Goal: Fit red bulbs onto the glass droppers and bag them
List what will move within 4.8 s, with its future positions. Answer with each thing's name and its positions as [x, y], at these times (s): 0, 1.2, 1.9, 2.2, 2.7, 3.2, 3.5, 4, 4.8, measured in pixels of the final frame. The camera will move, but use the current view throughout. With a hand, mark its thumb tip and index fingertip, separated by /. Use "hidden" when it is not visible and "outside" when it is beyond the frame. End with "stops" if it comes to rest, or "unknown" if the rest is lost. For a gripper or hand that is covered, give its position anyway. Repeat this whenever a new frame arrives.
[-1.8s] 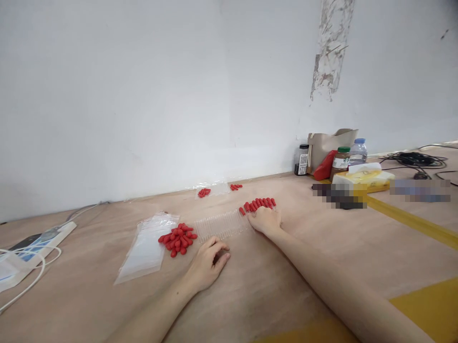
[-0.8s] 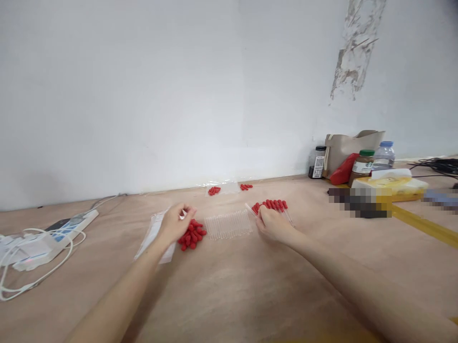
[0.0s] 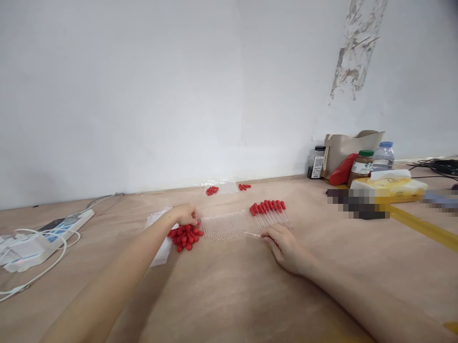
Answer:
glass dropper tube: [255, 235] [246, 251] [245, 257] [249, 254] [262, 217] [260, 218] hidden hidden hidden
red rubber bulb: [195, 223] [232, 252] [234, 259] [235, 249] [256, 209] [255, 208] [254, 206] hidden hidden
glass dropper tube: hidden hidden hidden hidden hidden hidden hidden [244, 222] [269, 217]
left hand: [195, 224]/[193, 224] [234, 253]/[238, 256] [237, 260]/[240, 262] [230, 253]/[233, 239] [230, 257]/[233, 258] [231, 257]/[233, 257] [231, 258]/[234, 257] [221, 242]/[221, 243] [211, 207]/[210, 209]
right hand: [268, 238]/[261, 240] [255, 250]/[246, 251] [252, 254]/[251, 262] [255, 253]/[259, 260] [263, 212]/[266, 221] [260, 212]/[267, 220] [251, 215]/[255, 220] [246, 218]/[248, 217] [276, 215]/[274, 216]

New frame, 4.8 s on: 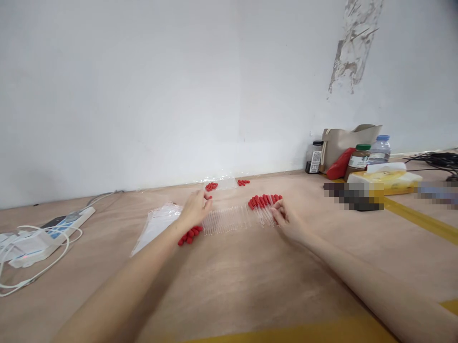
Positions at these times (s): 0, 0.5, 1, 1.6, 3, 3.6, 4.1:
glass dropper tube: [268, 211] [242, 238] [242, 243] [243, 246] [250, 212] [248, 216] [248, 216]
red rubber bulb: [208, 197] [229, 239] [232, 245] [232, 249] [247, 203] [242, 205] [242, 205]
glass dropper tube: hidden hidden hidden hidden hidden [243, 219] [253, 218]
left hand: [210, 202]/[209, 204] [231, 241]/[235, 241] [233, 245]/[238, 248] [236, 251]/[237, 254] [228, 247]/[232, 247] [228, 246]/[231, 248] [179, 215]/[177, 220]
right hand: [274, 208]/[272, 210] [254, 240]/[249, 242] [252, 242]/[248, 246] [252, 245]/[252, 250] [249, 206]/[257, 213] [246, 213]/[247, 212] [247, 206]/[252, 216]

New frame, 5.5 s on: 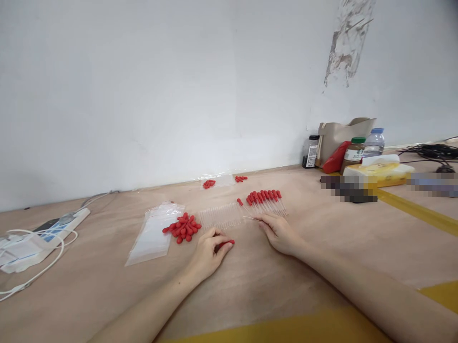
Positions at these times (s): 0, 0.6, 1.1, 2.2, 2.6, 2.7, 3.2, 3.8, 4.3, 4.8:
glass dropper tube: [252, 218] [242, 236] [242, 243] [251, 219] [247, 207] [248, 208] hidden hidden hidden hidden
red rubber bulb: [230, 242] [229, 238] [232, 247] [243, 211] [243, 198] stops
glass dropper tube: hidden hidden hidden hidden hidden hidden [243, 214] [241, 209] [248, 214] [250, 220]
red rubber bulb: hidden hidden hidden hidden hidden hidden [167, 230] [167, 230] [161, 223] [228, 242]
left hand: [231, 242]/[233, 243] [230, 241]/[233, 239] [235, 248]/[238, 248] [226, 244]/[228, 232] [226, 246]/[229, 240] [226, 246]/[230, 242] [226, 246]/[229, 245] [174, 217]/[173, 221] [161, 225]/[158, 227] [227, 244]/[235, 239]
right hand: [262, 223]/[252, 219] [252, 239]/[243, 238] [252, 241]/[243, 243] [254, 220]/[257, 228] [247, 203]/[251, 205] [246, 204]/[251, 205] [243, 204]/[248, 207] [242, 206]/[246, 209] [259, 221]/[250, 218] [261, 226]/[250, 221]

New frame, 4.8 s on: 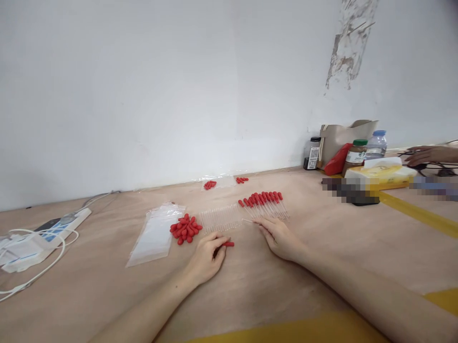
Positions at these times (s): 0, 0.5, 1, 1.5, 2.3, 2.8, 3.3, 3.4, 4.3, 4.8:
glass dropper tube: [251, 222] [241, 236] [242, 234] [242, 246] [235, 240] [256, 205] [251, 210] [251, 210] hidden hidden
red rubber bulb: [229, 244] [228, 238] [230, 238] [232, 248] [226, 240] [248, 194] [246, 201] [247, 201] hidden hidden
glass dropper tube: hidden hidden hidden hidden hidden hidden hidden hidden [241, 210] [255, 220]
left hand: [228, 246]/[236, 241] [230, 240]/[232, 242] [231, 241]/[235, 241] [236, 249]/[239, 251] [227, 244]/[233, 240] [230, 250]/[237, 237] [228, 251]/[236, 237] [228, 251]/[236, 238] [225, 245]/[229, 242] [196, 215]/[194, 215]
right hand: [263, 228]/[251, 222] [252, 239]/[247, 240] [252, 238]/[243, 238] [252, 243]/[247, 249] [244, 243]/[244, 247] [257, 203]/[261, 213] [248, 206]/[257, 212] [247, 205]/[255, 211] [243, 206]/[246, 209] [263, 226]/[256, 222]

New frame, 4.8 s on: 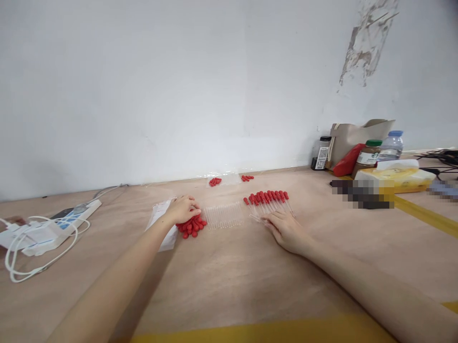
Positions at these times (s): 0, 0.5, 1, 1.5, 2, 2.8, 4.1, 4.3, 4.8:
glass dropper tube: [260, 218] [259, 221] [252, 225] [246, 232] [244, 237] [245, 239] [253, 208] [253, 209] hidden
red rubber bulb: hidden [199, 203] [226, 230] [233, 232] [232, 238] [235, 239] [248, 200] [249, 199] hidden
left hand: [201, 211]/[199, 211] [200, 198]/[199, 199] [231, 233]/[229, 229] [235, 235]/[239, 232] [237, 240]/[240, 242] [239, 242]/[241, 241] [233, 244]/[237, 235] [233, 244]/[238, 237] [189, 212]/[186, 215]
right hand: [268, 224]/[261, 220] [267, 224]/[261, 223] [263, 227]/[255, 227] [257, 233]/[252, 233] [256, 235]/[247, 236] [251, 240]/[252, 244] [251, 205]/[257, 207] [250, 204]/[256, 208] [244, 210]/[245, 209]

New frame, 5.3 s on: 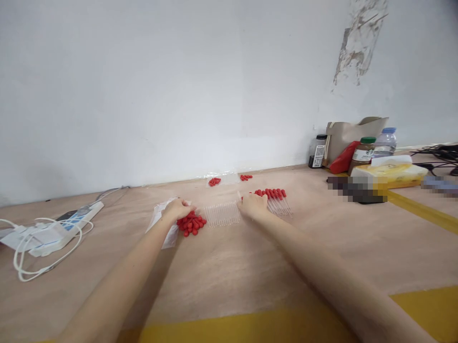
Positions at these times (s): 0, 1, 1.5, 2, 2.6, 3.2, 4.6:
glass dropper tube: [240, 202] [245, 223] [241, 228] [240, 227] [240, 235] [240, 238] [253, 207]
red rubber bulb: hidden [219, 229] [230, 230] [230, 228] [230, 237] [229, 240] [247, 199]
left hand: [195, 208]/[188, 210] [230, 231]/[227, 229] [228, 229]/[232, 228] [229, 228]/[231, 229] [232, 238]/[234, 238] [234, 240]/[235, 241] [231, 238]/[234, 234]
right hand: [242, 202]/[245, 206] [255, 226]/[251, 227] [252, 229]/[249, 232] [251, 230]/[248, 233] [252, 232]/[248, 235] [248, 236]/[247, 242] [253, 203]/[260, 209]

